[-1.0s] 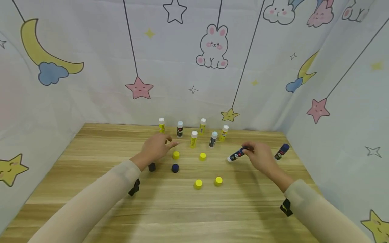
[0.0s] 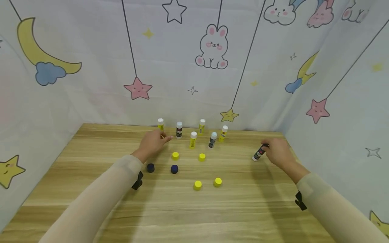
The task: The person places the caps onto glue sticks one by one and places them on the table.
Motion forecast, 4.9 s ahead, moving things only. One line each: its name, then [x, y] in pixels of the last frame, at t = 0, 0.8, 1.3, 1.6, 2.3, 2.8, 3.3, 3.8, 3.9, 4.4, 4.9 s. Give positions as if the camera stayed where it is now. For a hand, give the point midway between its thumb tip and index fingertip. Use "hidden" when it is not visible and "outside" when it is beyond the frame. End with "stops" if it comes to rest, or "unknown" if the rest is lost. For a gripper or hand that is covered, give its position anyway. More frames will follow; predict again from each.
dark blue glue stick: [260, 153] [266, 152] [266, 153] [268, 153] [268, 153] [269, 153] stops
left hand: [166, 138] [172, 132] [177, 130] [178, 131] [178, 130] [178, 129] [180, 129] [181, 130] [181, 130] stops
right hand: [257, 145] [263, 144] [264, 144] [265, 145] [264, 144] [255, 145] [252, 146] [247, 147] [246, 147] [240, 149] [235, 151]

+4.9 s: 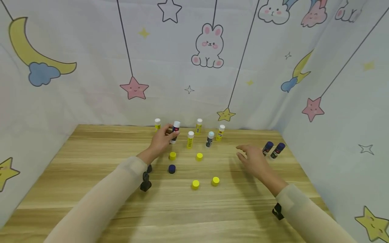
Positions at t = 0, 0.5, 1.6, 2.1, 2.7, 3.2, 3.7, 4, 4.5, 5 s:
dark blue glue stick: [174, 132] [173, 135] [170, 139] [168, 140] [167, 140] [165, 141] [164, 143] [162, 145] stops
dark blue cap: [172, 169] [172, 169] [172, 169] [172, 169] [172, 169] [172, 169] [174, 171] [177, 169] [183, 167] [192, 159]
left hand: [175, 130] [174, 133] [171, 138] [169, 139] [168, 140] [165, 141] [165, 144] [165, 145] stops
right hand: [232, 150] [223, 153] [195, 153] [184, 158] [173, 163] [165, 169] [168, 170] [171, 169] [177, 166] [188, 157]

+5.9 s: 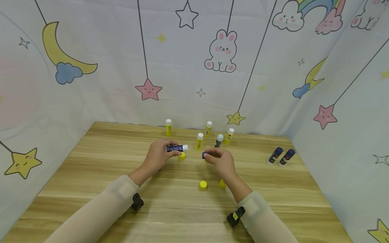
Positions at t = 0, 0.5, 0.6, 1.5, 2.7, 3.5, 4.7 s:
dark blue glue stick: [175, 148] [177, 152] [178, 152] [182, 154] [186, 155] [187, 155] [191, 155]
left hand: [177, 149] [179, 153] [180, 153] [184, 154] [187, 156] [188, 156] [192, 155]

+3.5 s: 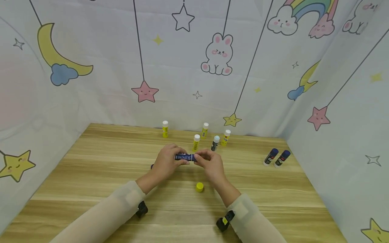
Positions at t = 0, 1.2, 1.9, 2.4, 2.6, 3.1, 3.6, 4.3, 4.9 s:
dark blue glue stick: [184, 157] [188, 157] [188, 159] [190, 159] [191, 159] [205, 160] [228, 155] [251, 156] [260, 157]
dark blue cap: [194, 158] [197, 158] [199, 159] [202, 159] [203, 160] [216, 159] [237, 151] hidden hidden
left hand: [185, 158] [189, 157] [189, 159] [188, 160] [186, 160] [182, 160] [172, 151] [163, 152] [161, 155]
right hand: [192, 153] [195, 153] [194, 156] [196, 157] [198, 157] [211, 156] [231, 149] [249, 147] [256, 148]

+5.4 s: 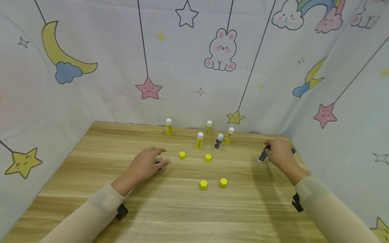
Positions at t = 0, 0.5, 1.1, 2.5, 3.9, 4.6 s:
dark blue glue stick: [219, 142] [219, 142] [219, 142] [219, 142] [221, 144] [222, 149]
dark blue cap: [159, 165] [159, 165] [159, 165] [157, 163] [161, 163] [166, 158]
left hand: [165, 155] [164, 158] [163, 159] [161, 164] [162, 166] [169, 159]
right hand: [260, 146] [241, 144] [220, 142] [213, 140] [216, 140] [217, 144]

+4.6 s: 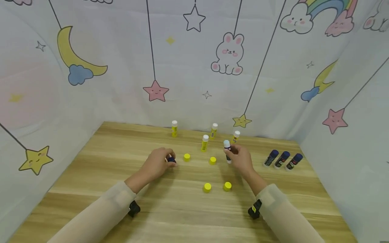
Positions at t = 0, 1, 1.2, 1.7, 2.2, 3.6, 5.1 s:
dark blue glue stick: [228, 152] [224, 155] [223, 156] [217, 158] [213, 159] [207, 161] [208, 162]
dark blue cap: [171, 160] [180, 157] [181, 155] [186, 155] [188, 153] [195, 158] [197, 159]
left hand: [174, 161] [179, 157] [181, 156] [185, 155] [188, 154] [193, 158] [195, 158]
right hand: [223, 147] [214, 152] [212, 154] [211, 157] [207, 158] [201, 161] [202, 161]

